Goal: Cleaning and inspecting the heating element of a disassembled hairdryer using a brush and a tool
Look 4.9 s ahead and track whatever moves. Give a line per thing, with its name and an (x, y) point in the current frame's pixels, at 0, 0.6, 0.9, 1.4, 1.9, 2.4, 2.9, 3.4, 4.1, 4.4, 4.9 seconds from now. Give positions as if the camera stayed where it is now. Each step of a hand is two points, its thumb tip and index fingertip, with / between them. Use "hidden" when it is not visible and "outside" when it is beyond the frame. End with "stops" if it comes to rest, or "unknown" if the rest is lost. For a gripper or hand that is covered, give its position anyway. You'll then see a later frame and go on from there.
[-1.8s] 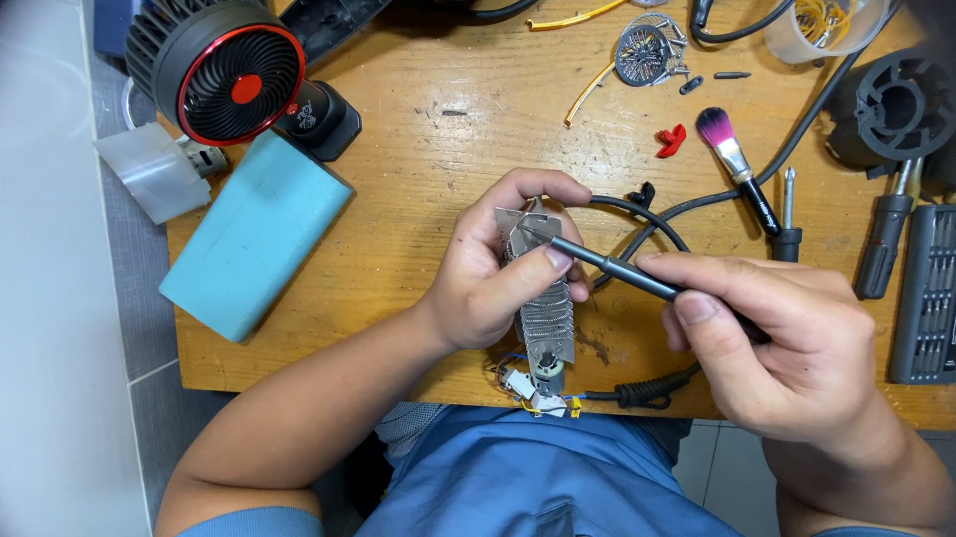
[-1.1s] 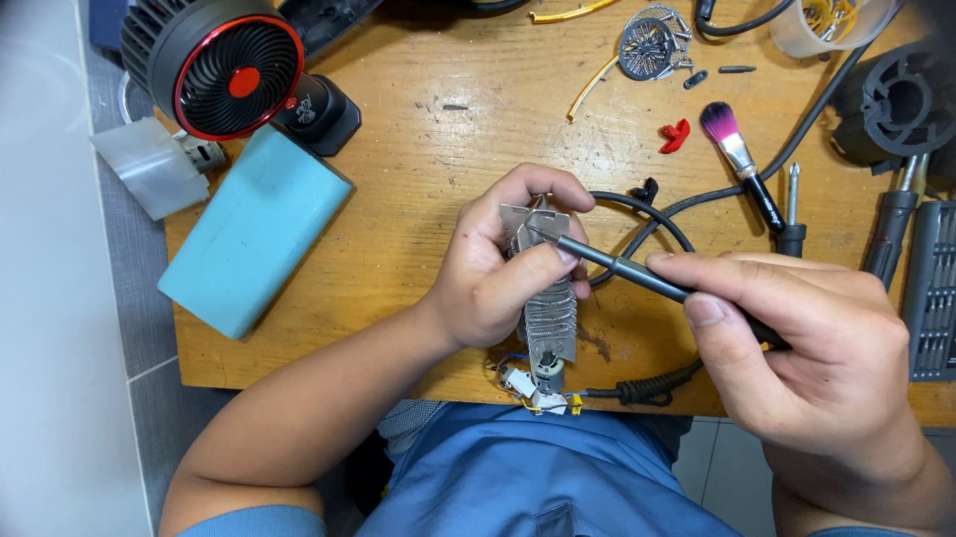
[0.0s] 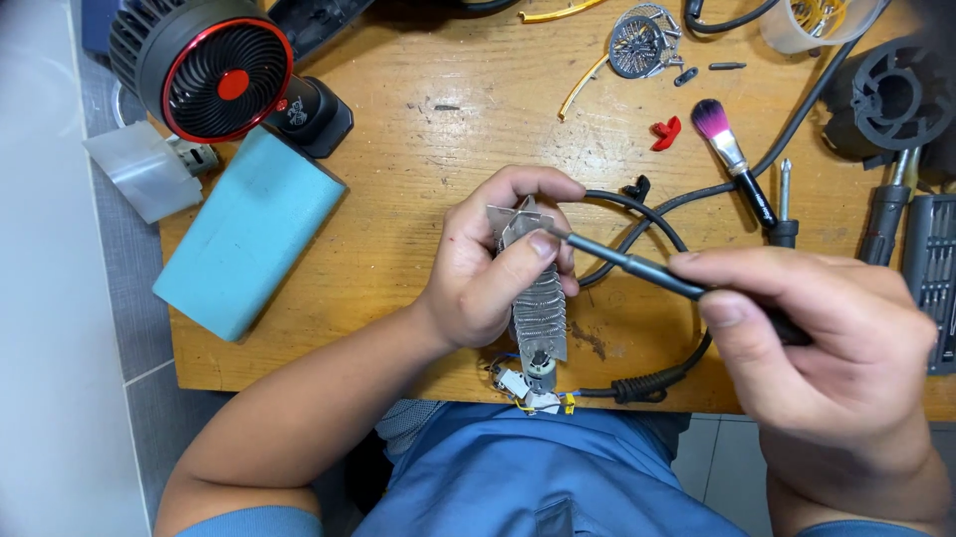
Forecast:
hairdryer heating element with motor: (536, 295) (544, 298) (544, 298) (539, 297) (541, 301) (539, 295) (541, 296) (534, 292) (530, 292) (529, 291) (526, 272)
gray precision screwdriver: (672, 280) (666, 279) (664, 279) (639, 275) (668, 282) (666, 274) (665, 275) (640, 270) (626, 270) (623, 270) (671, 239)
left hand: (553, 237)/(576, 197) (565, 245)/(584, 202) (564, 242)/(583, 200) (553, 229)/(573, 197) (562, 239)/(585, 206) (559, 242)/(582, 202) (561, 244)/(585, 205) (550, 229)/(571, 197) (544, 229)/(563, 196) (543, 227)/(561, 198) (525, 219)/(553, 155)
right hand: (706, 291)/(686, 262) (693, 285)/(665, 265) (691, 280)/(662, 261) (676, 290)/(651, 267) (693, 288)/(669, 261) (688, 282)/(662, 256) (683, 284)/(662, 258) (671, 293)/(648, 259) (660, 295)/(640, 260) (659, 299)/(637, 262) (716, 251)/(695, 228)

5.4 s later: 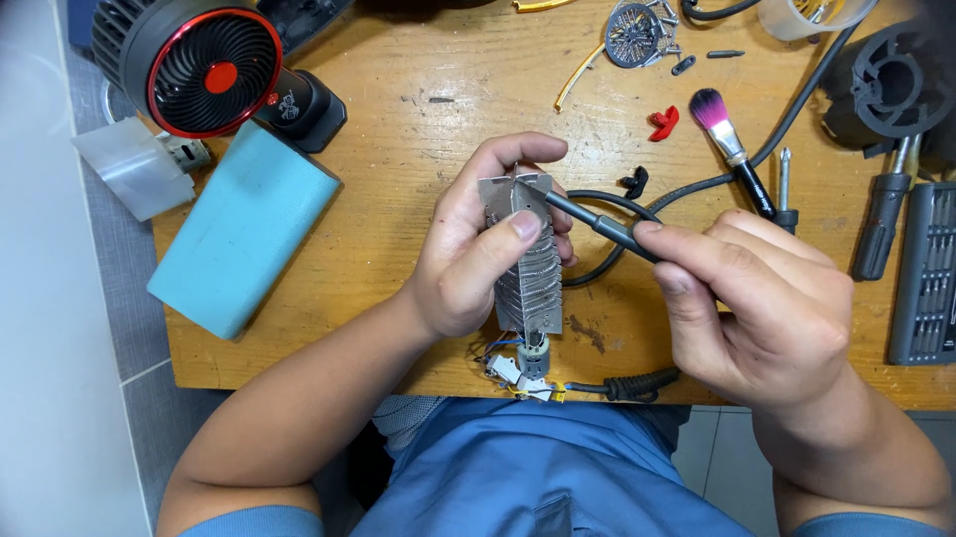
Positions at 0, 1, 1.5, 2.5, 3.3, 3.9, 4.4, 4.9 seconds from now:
gray precision screwdriver: (642, 243) (647, 237) (671, 197) (676, 192) (674, 201) (673, 207) (677, 215) (709, 231)
left hand: (534, 219)/(559, 151) (563, 223)/(565, 146) (572, 214)/(573, 121) (562, 224)/(566, 124) (566, 232)/(571, 134) (563, 238)/(572, 147) (565, 243)/(576, 157) (558, 209)/(553, 144)
right hand: (662, 261)/(641, 232) (683, 253)/(668, 223) (678, 208)/(686, 182) (674, 187)/(681, 177) (655, 208)/(679, 175) (658, 219)/(677, 186) (659, 226)/(683, 193) (716, 265)/(730, 209)

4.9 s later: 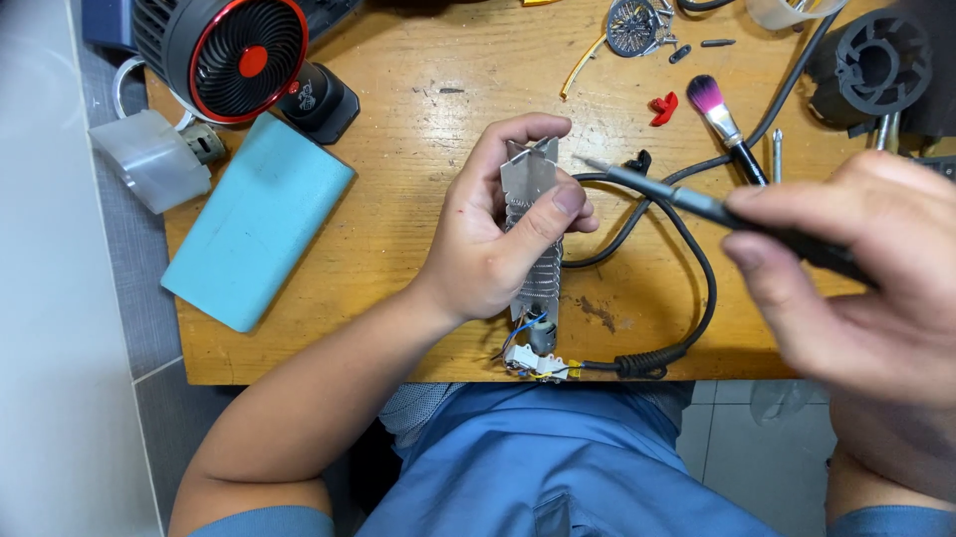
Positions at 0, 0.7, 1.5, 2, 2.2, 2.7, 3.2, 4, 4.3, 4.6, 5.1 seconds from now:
hairdryer heating element with motor: (533, 242) (535, 242) (522, 253) (520, 252) (542, 284) (523, 243) (524, 245) (520, 239) (525, 240) (548, 228) (527, 230)
gray precision screwdriver: (717, 212) (633, 231) (618, 250) (611, 250) (610, 228) (632, 243) (620, 233) (646, 191) (704, 177) (746, 157) (632, 233)
left hand: (573, 195)/(565, 134) (567, 200)/(561, 138) (558, 214)/(571, 149) (555, 205)/(562, 152) (586, 232)/(594, 191) (557, 198)/(557, 127) (559, 198)/(562, 134) (561, 176)/(507, 59) (532, 192)/(527, 75) (571, 193)/(546, 85) (576, 194)/(527, 124)
right hand: (725, 243)/(737, 190) (643, 255)/(642, 223) (628, 265)/(623, 236) (626, 271)/(619, 239) (624, 264)/(621, 219) (641, 263)/(637, 227) (627, 248)/(626, 219) (661, 235)/(671, 187) (717, 202)/(734, 166) (771, 190)/(766, 176) (657, 271)/(640, 233)

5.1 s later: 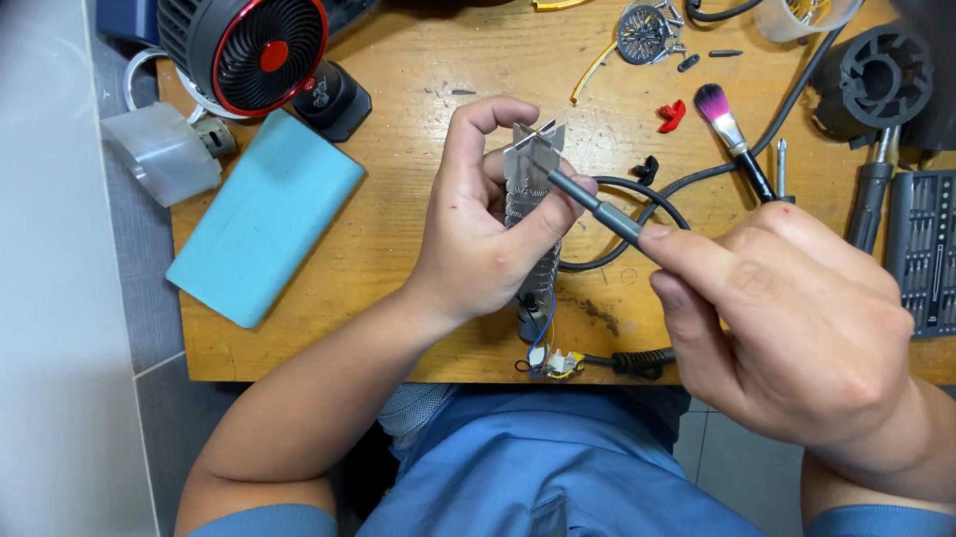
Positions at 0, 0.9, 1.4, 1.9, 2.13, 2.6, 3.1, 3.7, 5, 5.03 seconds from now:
gray precision screwdriver: (639, 236) (622, 238) (603, 233) (635, 246) (630, 242) (620, 240) (607, 238) (604, 237) (672, 194) (698, 161)
left hand: (583, 197)/(535, 126) (575, 187)/(549, 134) (585, 200)/(562, 145) (589, 196)/(558, 127) (583, 195)/(571, 128) (582, 183)/(551, 83) (571, 177)/(531, 69) (568, 175)/(518, 64) (581, 197)/(526, 68) (584, 201)/(548, 93)
right hand: (664, 274)/(647, 236) (632, 270)/(635, 240) (614, 274)/(617, 233) (649, 279)/(652, 249) (644, 276)/(645, 243) (627, 274)/(634, 236) (618, 276)/(619, 244) (612, 277)/(618, 244) (688, 219)/(680, 217) (705, 201)/(689, 198)

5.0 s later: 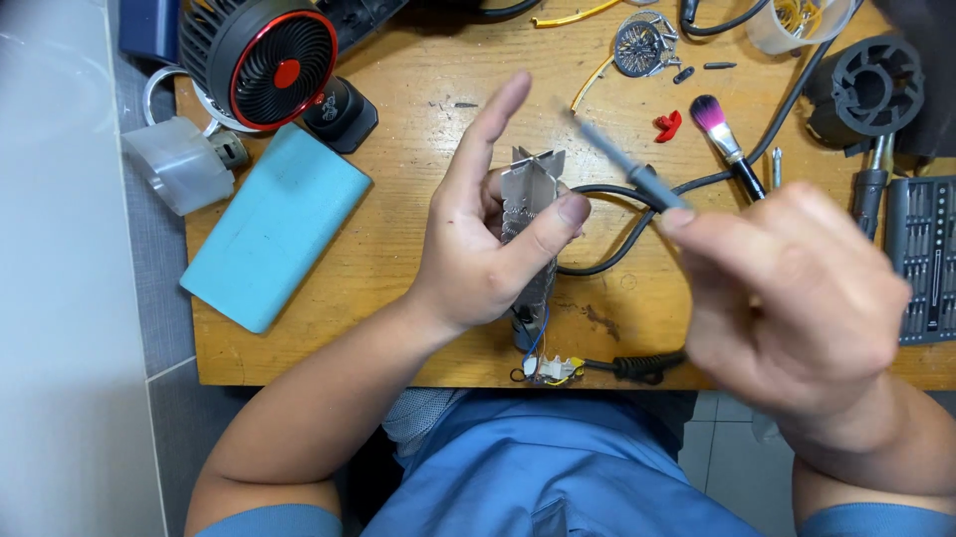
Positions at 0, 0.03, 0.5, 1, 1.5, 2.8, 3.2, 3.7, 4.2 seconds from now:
hairdryer heating element with motor: (530, 243) (532, 244) (548, 271) (554, 277) (527, 240) (495, 175) (469, 146) (391, 151) (406, 151)
gray precision screwdriver: (665, 198) (692, 167) (679, 136) (691, 101) (687, 76) (772, 156) (750, 198) (753, 208) (753, 208)
small cross-shaped metal clip: hidden hidden (569, 188) (626, 128) (626, 114) (630, 125) stops
black power cord: (642, 197) (642, 197) (642, 197) (642, 197) (642, 197) (642, 197) (642, 197) (648, 186) (704, 220)
small black plastic switch piece: (642, 176) (642, 176) (642, 176) (642, 176) (642, 176) (642, 176) (642, 176) (649, 193) (644, 224)
left hand: (578, 202)/(525, 80) (581, 207)/(545, 103) (584, 244)/(604, 169) (603, 246)/(618, 179) (563, 206)/(567, 143) (511, 147)/(495, 108) (398, 77)/(483, 104) (307, 88)/(399, 67) (307, 91)/(408, 71)
right hand: (681, 222)/(673, 221) (698, 205)/(681, 202) (597, 190)/(584, 171) (649, 130)/(644, 146) (636, 116)/(637, 102) (729, 209)/(746, 173) (690, 233)/(728, 255) (593, 264)/(613, 206) (652, 230)/(655, 205)

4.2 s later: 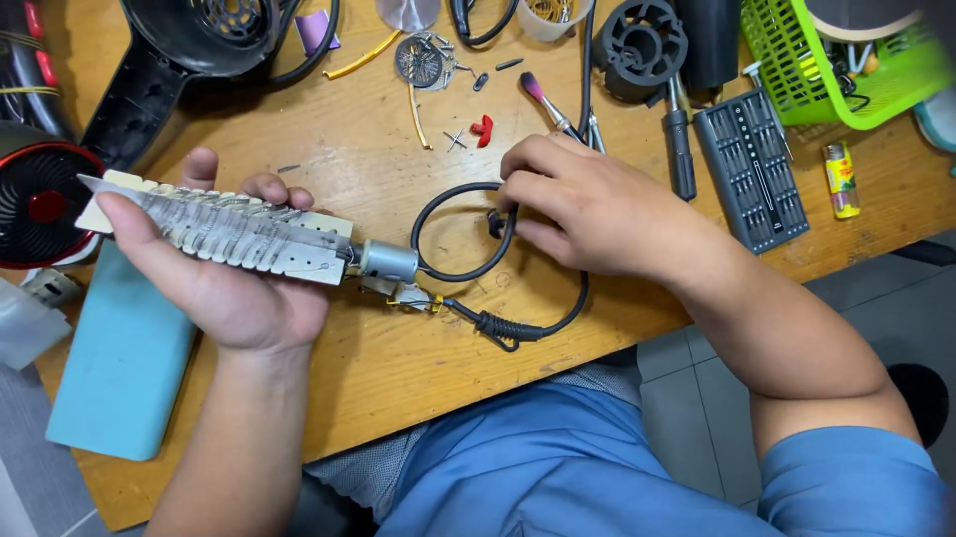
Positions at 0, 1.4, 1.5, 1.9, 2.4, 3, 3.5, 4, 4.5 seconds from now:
hairdryer heating element with motor: (236, 233) (331, 220) (332, 217) (327, 219) (325, 215) (327, 206) (343, 203) (355, 204) (357, 208)
pink-bristled brush: (553, 112) (555, 138) (580, 148) (458, 217) (593, 144) (572, 149) stops
black power cord: (511, 209) (562, 214) stops
left hand: (101, 215)/(216, 163) (230, 180)/(342, 168) (232, 179)/(346, 167) (225, 190)/(344, 176) (234, 191)/(344, 169) (237, 170)/(344, 157) (256, 164)/(361, 148) (265, 157)/(376, 149) (274, 160)/(377, 155)
right hand: (518, 224)/(509, 202) (589, 158)/(582, 133) (597, 143)/(597, 124) (484, 217)/(507, 196) (636, 144)/(650, 132) (546, 437)/(557, 405) (541, 417)/(545, 391) (544, 372)/(542, 354) (516, 417)/(510, 387)

